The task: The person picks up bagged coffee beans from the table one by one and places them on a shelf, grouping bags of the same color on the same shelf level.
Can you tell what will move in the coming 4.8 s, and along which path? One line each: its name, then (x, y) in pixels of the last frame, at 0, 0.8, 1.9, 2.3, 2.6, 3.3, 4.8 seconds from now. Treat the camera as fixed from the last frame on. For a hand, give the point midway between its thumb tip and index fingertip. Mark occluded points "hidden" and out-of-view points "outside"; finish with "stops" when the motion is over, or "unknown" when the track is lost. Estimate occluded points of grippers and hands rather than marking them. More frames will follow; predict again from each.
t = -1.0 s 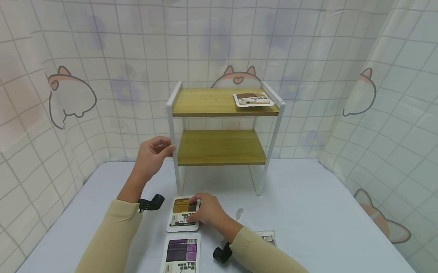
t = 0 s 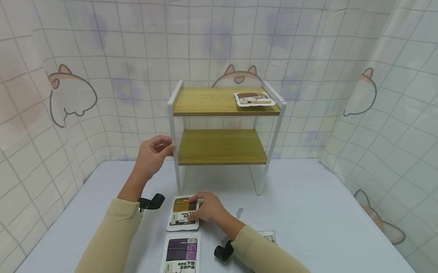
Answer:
white coffee bag with yellow-brown label: (183, 212) (183, 212) (184, 212) (184, 212) (184, 212) (185, 212) (191, 202)
right hand: (189, 208) (189, 208) (190, 206) (190, 207) (190, 208) (191, 207) (198, 199)

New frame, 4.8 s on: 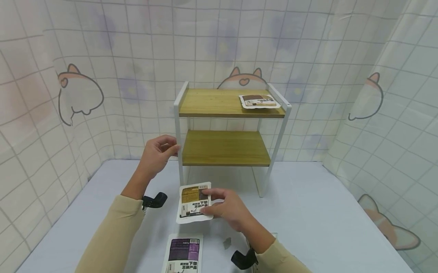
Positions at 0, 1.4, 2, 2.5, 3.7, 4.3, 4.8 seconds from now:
white coffee bag with yellow-brown label: (194, 202) (199, 181) (203, 172) (204, 164) (205, 146) (204, 137) (204, 130)
right hand: (202, 199) (207, 179) (212, 170) (213, 162) (214, 146) (214, 136) (214, 129)

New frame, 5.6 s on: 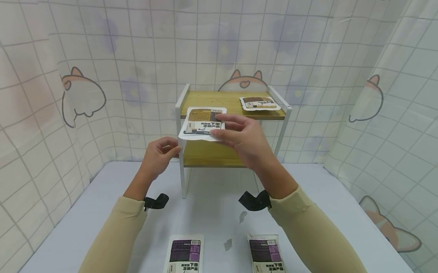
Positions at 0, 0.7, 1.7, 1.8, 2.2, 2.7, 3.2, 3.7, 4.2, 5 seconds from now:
white coffee bag with yellow-brown label: (203, 124) (204, 119) (204, 115) (205, 115) (204, 114) (204, 113) (203, 112) (203, 111) (203, 108) (205, 106)
right hand: (213, 124) (213, 120) (212, 119) (212, 119) (211, 118) (211, 118) (210, 117) (210, 117) (209, 115) (209, 113)

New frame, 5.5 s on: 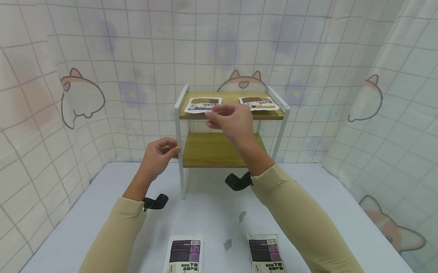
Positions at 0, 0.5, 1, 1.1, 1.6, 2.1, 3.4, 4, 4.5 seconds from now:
right hand: (208, 113) (209, 113) (208, 111) (208, 111) (208, 112) (209, 113) (219, 153) (229, 178) (238, 193)

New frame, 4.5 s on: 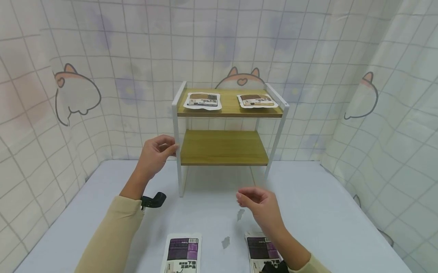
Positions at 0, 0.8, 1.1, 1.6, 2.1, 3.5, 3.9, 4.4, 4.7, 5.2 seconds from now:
right hand: (236, 192) (252, 216) (255, 221) (261, 235) (264, 241) (264, 253) stops

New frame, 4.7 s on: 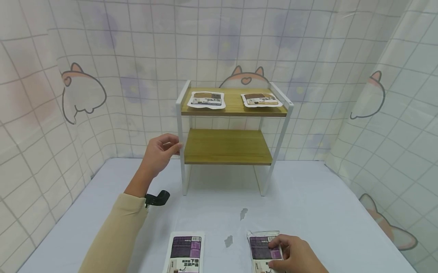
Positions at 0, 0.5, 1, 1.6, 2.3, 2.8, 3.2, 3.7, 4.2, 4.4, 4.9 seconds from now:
white coffee bag with purple label: (266, 254) (266, 254) (266, 254) (265, 253) (263, 248) (263, 245) (261, 242) (258, 238) (256, 228) (257, 224) (257, 216)
right hand: (266, 252) (266, 252) (266, 252) (266, 252) (262, 244) (262, 239) (260, 236) (257, 232) (256, 223) (256, 220) (256, 213)

